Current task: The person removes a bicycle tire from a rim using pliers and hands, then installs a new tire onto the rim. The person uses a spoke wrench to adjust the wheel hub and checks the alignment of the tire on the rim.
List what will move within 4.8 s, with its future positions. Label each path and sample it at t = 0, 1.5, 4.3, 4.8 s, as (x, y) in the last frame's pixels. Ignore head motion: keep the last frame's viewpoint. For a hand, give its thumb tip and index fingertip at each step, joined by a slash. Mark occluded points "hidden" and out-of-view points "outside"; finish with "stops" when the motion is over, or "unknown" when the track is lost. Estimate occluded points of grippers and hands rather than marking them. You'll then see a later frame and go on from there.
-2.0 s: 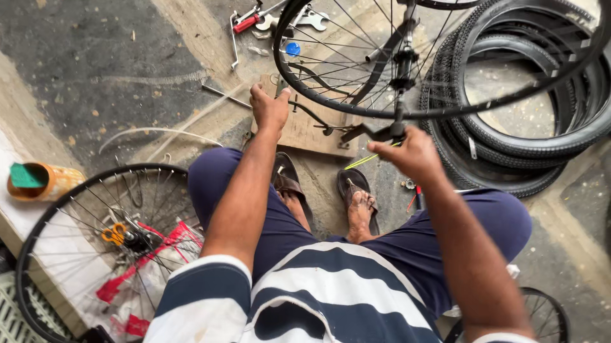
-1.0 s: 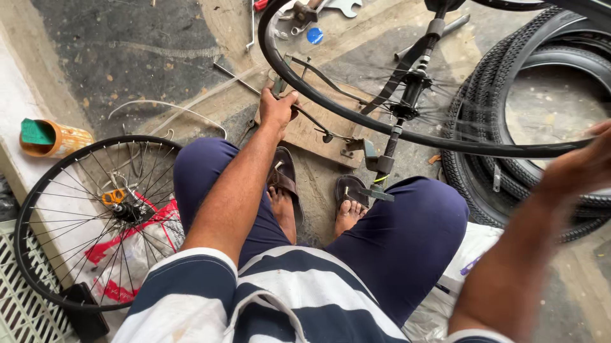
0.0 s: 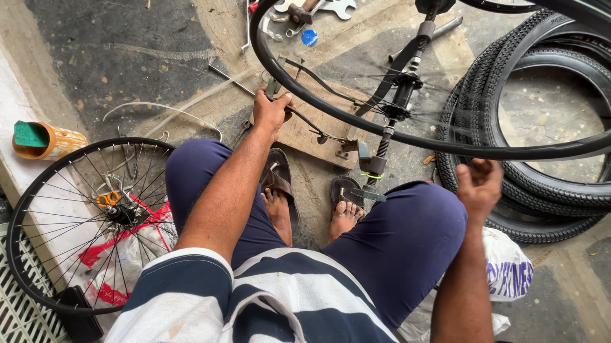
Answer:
black spoked bicycle wheel with black hub: (404, 93) (407, 93) (411, 62) (418, 100)
right hand: (460, 164)/(480, 159) (510, 157)/(542, 144) outside/(603, 83) outside

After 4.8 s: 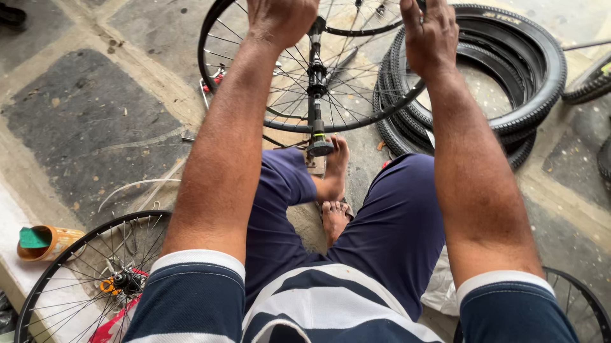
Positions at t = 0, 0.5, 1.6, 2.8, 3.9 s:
black spoked bicycle wheel with black hub: (317, 76) (312, 78) (312, 59) (312, 61) (313, 69)
right hand: (408, 3)/outside (412, 10)/outside (472, 60)/(503, 20) (411, 27)/outside (410, 34)/(432, 36)

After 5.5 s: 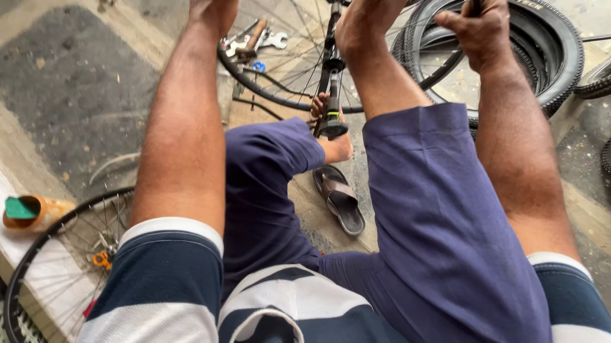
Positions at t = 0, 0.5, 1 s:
right hand: (440, 18)/(466, 22) (436, 9)/(461, 6) (439, 53)/(455, 2)

